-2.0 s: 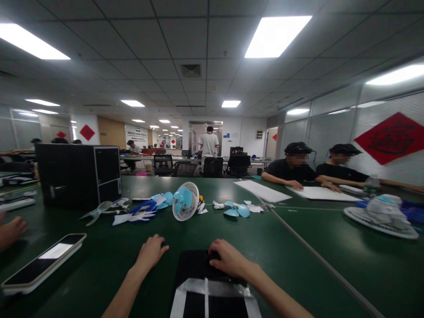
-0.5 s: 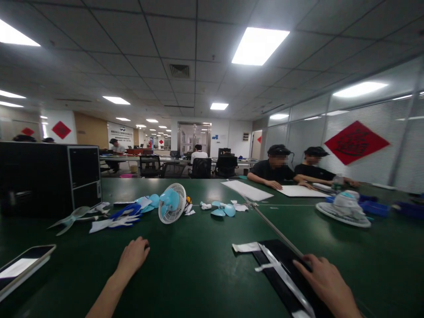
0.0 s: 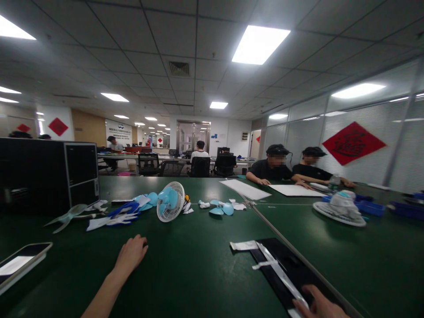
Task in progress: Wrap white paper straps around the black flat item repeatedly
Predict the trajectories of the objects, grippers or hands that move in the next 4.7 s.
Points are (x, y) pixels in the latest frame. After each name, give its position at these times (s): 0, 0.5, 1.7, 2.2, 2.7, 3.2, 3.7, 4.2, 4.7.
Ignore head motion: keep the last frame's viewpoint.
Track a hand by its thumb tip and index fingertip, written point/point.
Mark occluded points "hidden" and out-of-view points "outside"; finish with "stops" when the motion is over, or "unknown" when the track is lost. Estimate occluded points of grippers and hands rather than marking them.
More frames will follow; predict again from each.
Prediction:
black flat plastic base: (288, 277) (288, 277) (288, 277) (278, 268) (224, 282) (196, 281) (199, 284) (196, 280) (195, 277)
white branched strap: hidden hidden (245, 232) (244, 233) (244, 233) (244, 233) (243, 227) (245, 225) (251, 217)
left hand: (147, 248)/(147, 245) (147, 246)/(147, 246) (147, 247)/(148, 245) (146, 248)/(147, 245) (148, 247)/(149, 243) (183, 271)/(184, 245) (183, 280)/(183, 250) (179, 272)/(178, 247) (177, 259)/(176, 240)

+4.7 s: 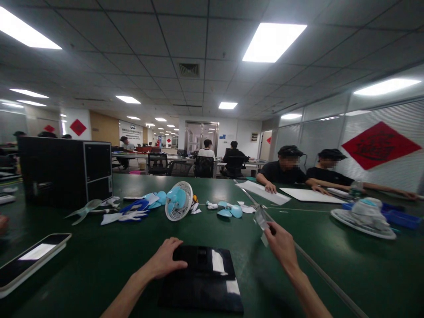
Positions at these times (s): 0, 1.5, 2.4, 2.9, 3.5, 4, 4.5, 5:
white branched strap: (262, 222) (201, 284) (202, 285) (199, 283) (196, 282) (200, 283) stops
left hand: (185, 259)/(184, 240) (176, 285)/(170, 286) (183, 286)/(197, 286) (185, 285)/(197, 285) (186, 285)/(196, 283) (182, 285)/(184, 284) (175, 285)/(180, 284) (173, 285)/(179, 283)
right hand: (267, 227)/(263, 225) (232, 284)/(228, 283) (227, 283)/(221, 285) (208, 295)/(195, 289) (204, 310)/(190, 291) (224, 297)/(209, 294) (234, 291)/(224, 297) (237, 291)/(229, 297)

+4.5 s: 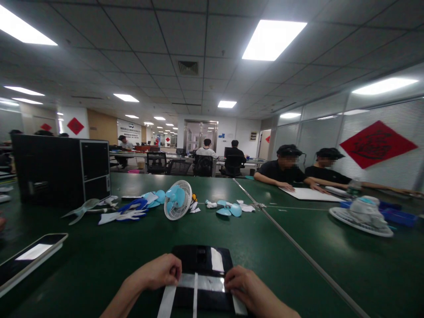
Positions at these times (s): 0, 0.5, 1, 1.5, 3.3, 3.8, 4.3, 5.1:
black flat plastic base: (202, 280) (202, 280) (202, 280) (201, 281) (304, 290) stops
white branched strap: (200, 282) (199, 282) (199, 282) (285, 279) (285, 279) (285, 279) (276, 256) (250, 233)
left hand: (174, 284)/(179, 283) (172, 285)/(177, 282) (175, 261)/(173, 262) (152, 245)/(150, 247) stops
right hand: (234, 289)/(223, 296) (237, 289)/(228, 296) (234, 286)/(228, 288) (207, 260)/(203, 249) unknown

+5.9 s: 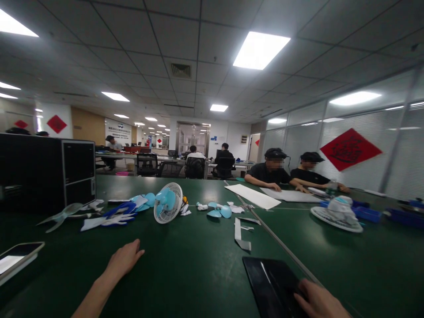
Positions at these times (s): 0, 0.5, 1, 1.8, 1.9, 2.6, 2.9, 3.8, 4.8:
black flat plastic base: (275, 289) (207, 286) (189, 279) (189, 278) (189, 277) (188, 275) (184, 276) stops
white branched strap: (239, 236) (239, 236) (239, 236) (242, 227) (241, 227) (239, 214) (204, 226) (187, 280) (185, 279)
left hand: (143, 252)/(139, 253) (154, 247)/(152, 250) (171, 277)/(172, 248) (169, 272)/(169, 247) (168, 271)/(168, 247) (168, 259)/(166, 241) (153, 227)/(161, 228) (161, 286)/(159, 285) (158, 288)/(170, 281)
right hand: (297, 291)/(298, 298) (211, 273)/(206, 269) (221, 246)/(218, 242) (243, 239)/(242, 241) (244, 239)/(242, 241) (248, 227)/(245, 227) (230, 240)/(228, 244) (218, 279)/(218, 280) (219, 276)/(212, 278)

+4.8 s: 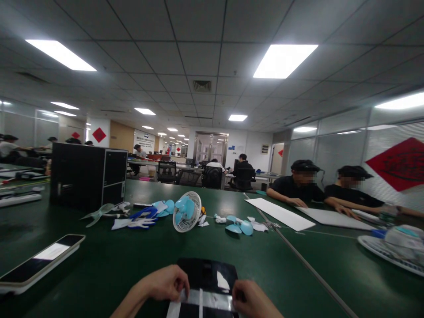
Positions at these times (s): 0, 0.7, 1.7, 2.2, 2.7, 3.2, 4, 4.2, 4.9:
black flat plastic base: (207, 290) (207, 290) (207, 290) (207, 290) (207, 290) (207, 290) (207, 290) (209, 299) (256, 297)
white branched strap: (204, 299) (203, 298) (203, 299) (204, 298) (204, 298) (201, 294) (202, 300) (202, 299) (307, 312)
left hand: (176, 302)/(188, 297) (180, 301)/(188, 297) (182, 299)/(188, 297) (140, 221)/(153, 218) (179, 254)/(178, 245) (192, 288)/(195, 287) (195, 302)/(204, 306) (195, 303)/(204, 308) (164, 253)/(168, 252)
right hand: (240, 304)/(232, 304) (237, 302)/(230, 301) (237, 301)/(230, 303) (233, 283)/(231, 286) (239, 281)/(235, 281) (221, 300)/(213, 304) (219, 309)/(210, 306) (218, 286)/(210, 276) (258, 271)/(257, 264)

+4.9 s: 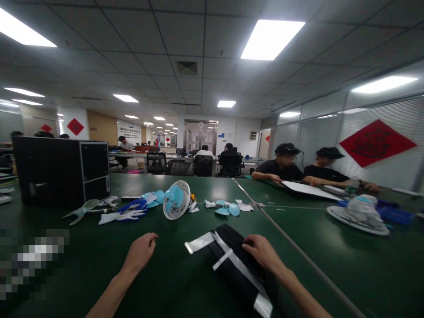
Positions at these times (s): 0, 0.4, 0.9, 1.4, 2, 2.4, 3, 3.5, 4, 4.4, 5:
black flat plastic base: (237, 267) (306, 290) (296, 289) (296, 289) (296, 289) (296, 289) (295, 287) (214, 283) (197, 281) (194, 273) (194, 272)
white branched strap: (229, 254) (229, 254) (229, 254) (281, 268) (258, 209) (257, 231) (256, 231) (256, 231) (256, 231) (254, 231) (251, 233)
left hand: (155, 240)/(159, 238) (159, 243)/(162, 242) (160, 245)/(163, 246) (159, 247)/(162, 247) (159, 248)/(162, 247) (159, 248)/(162, 247) (161, 248)/(163, 248) (174, 253)/(175, 245) (183, 273)/(182, 245) (179, 267)/(177, 244) (179, 266)/(178, 244)
right hand: (242, 245)/(242, 239) (306, 269)/(309, 277) (290, 258)/(284, 252) (271, 248)/(270, 248) (266, 218)/(263, 218) (268, 239)/(264, 236) (307, 273)/(308, 277) (217, 255)/(215, 246) (238, 234)/(235, 226) (267, 237)/(254, 231) (262, 228)/(255, 228)

